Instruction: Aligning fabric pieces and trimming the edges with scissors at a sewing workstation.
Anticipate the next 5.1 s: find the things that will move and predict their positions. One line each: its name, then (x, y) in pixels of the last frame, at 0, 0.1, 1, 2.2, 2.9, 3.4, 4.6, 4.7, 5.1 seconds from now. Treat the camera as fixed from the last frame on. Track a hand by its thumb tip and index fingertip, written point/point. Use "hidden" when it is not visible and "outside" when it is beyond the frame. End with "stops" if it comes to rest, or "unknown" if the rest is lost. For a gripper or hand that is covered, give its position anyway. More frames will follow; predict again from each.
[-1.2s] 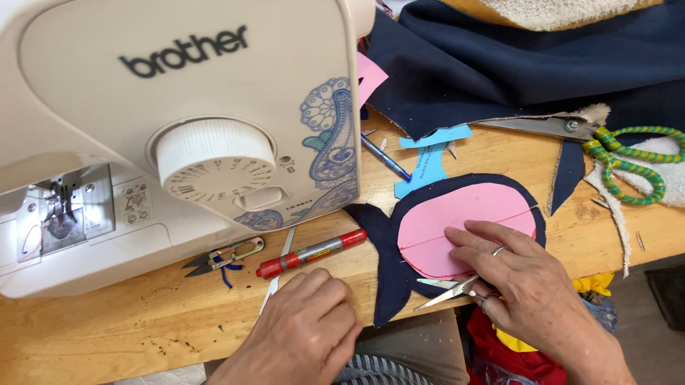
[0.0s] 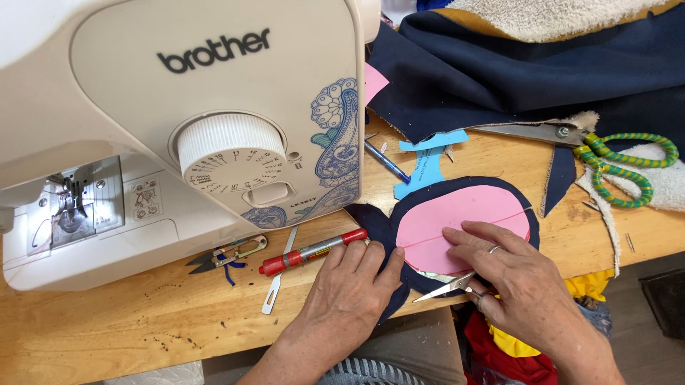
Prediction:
small silver scissors: (457, 284) (457, 285) (457, 282) hidden (624, 303) (620, 260) (459, 182) (431, 170) (374, 147)
pink oval paper template: (463, 228) (463, 228) (464, 229) (463, 238) (486, 230) (467, 236) stops
left hand: (397, 278)/(400, 248) (397, 276)/(400, 248) (393, 277)/(386, 261) (406, 286)/(408, 261) (473, 264)/(471, 254) (469, 289)/(469, 232) (510, 311)/(514, 286) (492, 321)/(502, 289) (491, 332)/(482, 297)
right hand: (473, 277)/(449, 251) (475, 278)/(447, 248) (472, 276)/(448, 250) (503, 295)/(527, 247) (575, 305)/(577, 278) (579, 291)/(587, 254) (482, 200)/(478, 188) (440, 193)/(452, 173) (407, 146)/(404, 148)

